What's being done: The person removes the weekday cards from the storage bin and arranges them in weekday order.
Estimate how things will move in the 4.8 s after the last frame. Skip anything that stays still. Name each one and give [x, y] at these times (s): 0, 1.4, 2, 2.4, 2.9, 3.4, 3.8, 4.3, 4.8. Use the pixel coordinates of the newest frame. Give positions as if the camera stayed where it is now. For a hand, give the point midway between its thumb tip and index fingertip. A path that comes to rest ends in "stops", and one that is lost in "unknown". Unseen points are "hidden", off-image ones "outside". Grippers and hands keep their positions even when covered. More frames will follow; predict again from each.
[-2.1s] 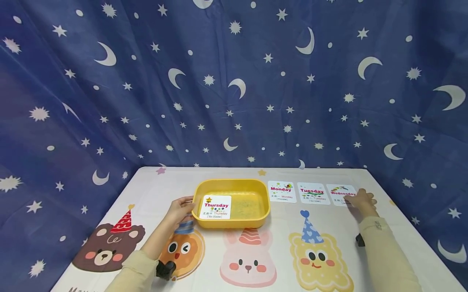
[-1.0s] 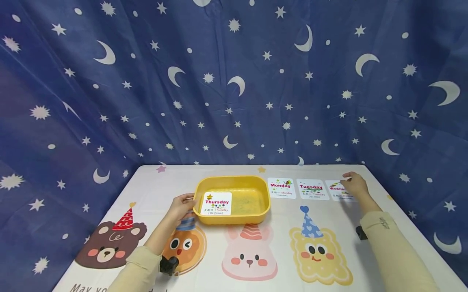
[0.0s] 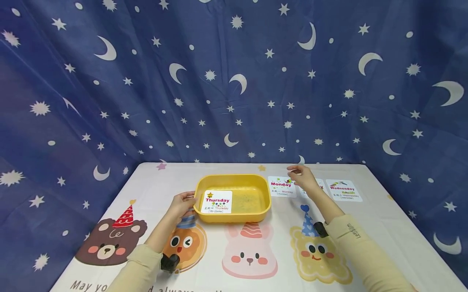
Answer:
Thursday card: [217, 201] [217, 201] [217, 201] [217, 202] [222, 201] [226, 200] [228, 198] [229, 198] [236, 193]
right hand: [287, 171] [230, 191] [226, 196] [224, 200] [228, 197] [230, 195] [231, 191] [236, 190] [242, 186]

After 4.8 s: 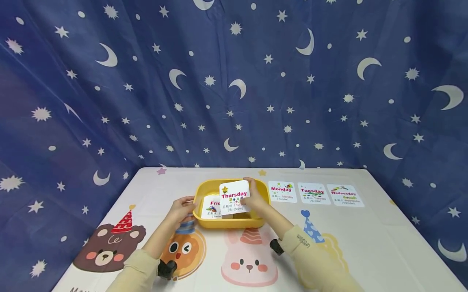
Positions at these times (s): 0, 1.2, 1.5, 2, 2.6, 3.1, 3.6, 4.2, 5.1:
Thursday card: [235, 197] [276, 205] [288, 210] [298, 213] [289, 216] [289, 219] stops
right hand: [242, 191] [286, 195] [296, 201] [306, 204] [297, 209] [296, 212] [294, 213] [293, 214] [273, 186]

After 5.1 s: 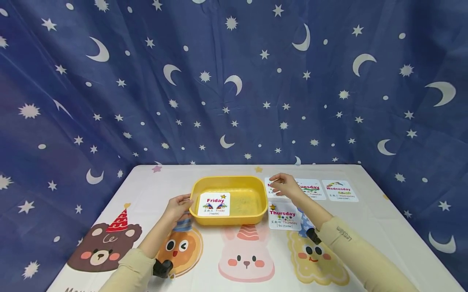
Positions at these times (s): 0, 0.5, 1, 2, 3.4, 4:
Friday card: [214, 204] [214, 204] [214, 204] [214, 204] [218, 201] [223, 200]
right hand: [270, 183] [239, 189] [223, 195] [220, 202] [223, 196] [230, 193]

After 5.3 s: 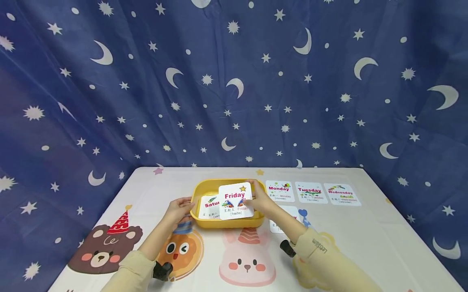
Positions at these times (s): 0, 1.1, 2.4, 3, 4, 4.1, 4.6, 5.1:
Friday card: [236, 201] [301, 213] [322, 219] stops
right hand: [244, 191] [308, 204] [329, 212] [326, 213] [325, 213] [324, 213] [319, 206] [284, 190]

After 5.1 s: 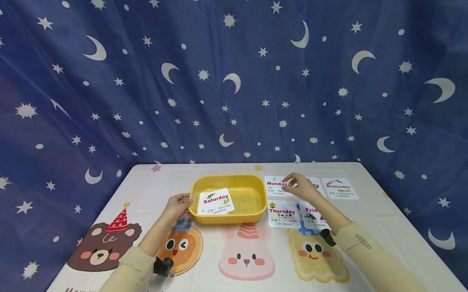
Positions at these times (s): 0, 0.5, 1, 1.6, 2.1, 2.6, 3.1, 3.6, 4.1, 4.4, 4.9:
Saturday card: [216, 202] [216, 202] [216, 202] [216, 202] [216, 202] [214, 201] [222, 198] [223, 193] [231, 187] [241, 188] [257, 188]
right hand: [282, 185] [246, 185] [233, 188] [228, 191] [224, 199] [224, 203] [228, 196] [227, 189] [238, 182] [247, 182] [264, 183]

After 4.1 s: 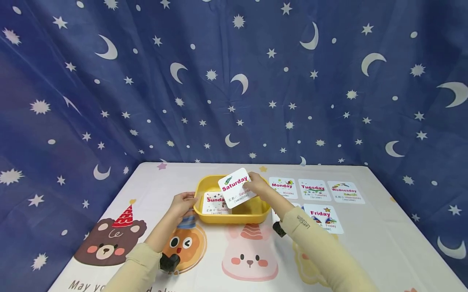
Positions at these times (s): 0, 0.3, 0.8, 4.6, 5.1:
Saturday card: [237, 187] [246, 188] [263, 189] [357, 219] [358, 220]
right hand: [243, 182] [252, 182] [269, 185] [367, 218] unknown

